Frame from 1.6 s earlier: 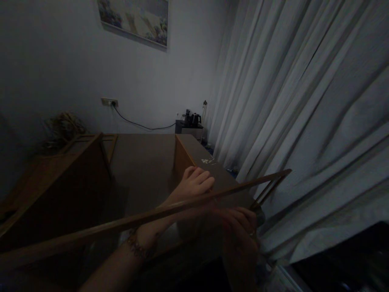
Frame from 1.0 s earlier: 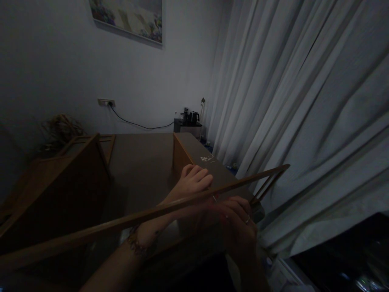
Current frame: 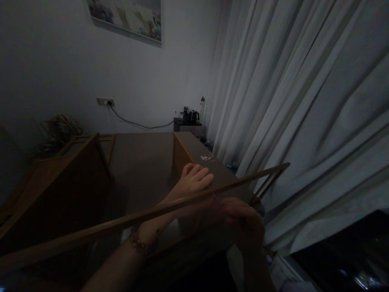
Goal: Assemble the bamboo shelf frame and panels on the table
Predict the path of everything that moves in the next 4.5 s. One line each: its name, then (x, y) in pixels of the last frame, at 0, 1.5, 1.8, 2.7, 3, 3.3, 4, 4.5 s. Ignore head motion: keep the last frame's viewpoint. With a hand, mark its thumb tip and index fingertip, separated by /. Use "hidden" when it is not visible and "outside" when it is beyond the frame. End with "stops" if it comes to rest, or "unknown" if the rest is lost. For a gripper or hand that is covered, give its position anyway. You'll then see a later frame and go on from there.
right hand: (228, 218)/(228, 214) (220, 225)/(213, 216) (217, 204)/(209, 212) (232, 209)/(228, 205) (237, 206)/(230, 203) (233, 216)/(232, 207) (227, 210)/(224, 210) (225, 221)/(217, 210)

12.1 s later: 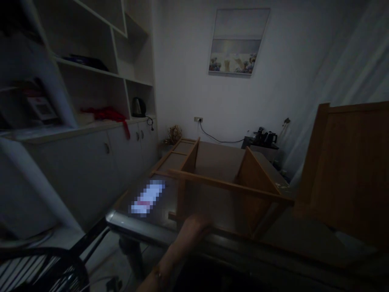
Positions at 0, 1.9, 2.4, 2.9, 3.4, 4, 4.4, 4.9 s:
bamboo shelf panel: hidden (367, 162) (338, 182) (327, 188) (321, 188) (321, 187) (324, 193) (334, 200)

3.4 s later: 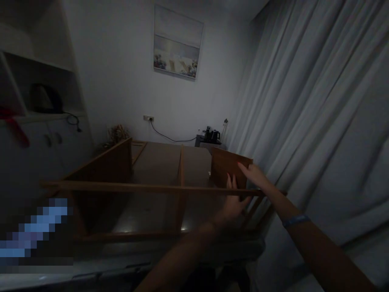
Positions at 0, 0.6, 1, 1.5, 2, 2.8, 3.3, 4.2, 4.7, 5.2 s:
bamboo shelf panel: (227, 172) (226, 172) (229, 175) (234, 179) (238, 179) (237, 179) (236, 176) hidden hidden hidden
left hand: (251, 197)/(235, 175) (240, 199)/(232, 181) (252, 210)/(242, 189) (244, 218)/(240, 193) (242, 212)/(241, 206) (241, 231)/(238, 214) (259, 218)/(245, 187) (148, 204)/(142, 210) (147, 206)/(143, 212) (185, 241)/(179, 248)
right hand: (238, 164)/(235, 165) (234, 170)/(237, 180) (245, 179)/(250, 186) (251, 182)/(254, 190) (251, 181)/(252, 189) (250, 178)/(251, 186) (248, 180)/(250, 188) unknown

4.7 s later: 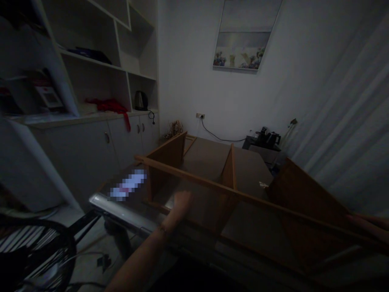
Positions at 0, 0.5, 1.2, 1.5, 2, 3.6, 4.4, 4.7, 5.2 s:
bamboo shelf panel: hidden hidden (318, 210) (321, 210) (319, 205) (311, 201) (318, 202) stops
left hand: (193, 196)/(189, 200) (230, 252)/(221, 255) (280, 241)/(265, 237) (306, 204)/(311, 200) (372, 218)/(388, 213) (371, 229)/(375, 235) (376, 233)/(388, 237) (370, 229)/(380, 236) (372, 231)/(378, 237)

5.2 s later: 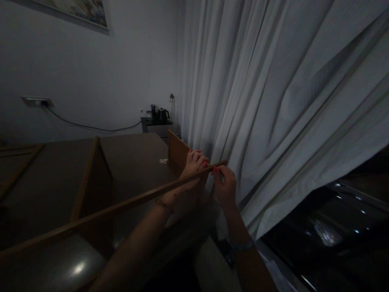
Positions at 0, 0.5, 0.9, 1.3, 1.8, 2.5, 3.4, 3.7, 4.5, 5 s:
small metal hex key: hidden hidden hidden hidden hidden hidden hidden (223, 215) (214, 175) (214, 175)
left hand: (205, 162)/(209, 163) (205, 162)/(208, 163) (205, 164)/(209, 163) (209, 180)/(209, 163) (211, 167)/(208, 167) (210, 167)/(208, 166) (211, 167)/(210, 162) (210, 167)/(208, 163) (208, 170)/(211, 171) (210, 169)/(211, 169)
right hand: (215, 168)/(212, 174) (212, 169)/(212, 176) (211, 166)/(218, 171) (213, 166)/(227, 162) (215, 167)/(226, 160) (216, 168)/(227, 162) (225, 228)/(219, 228) (227, 219)/(222, 215) (225, 177)/(214, 176) (224, 177)/(214, 178)

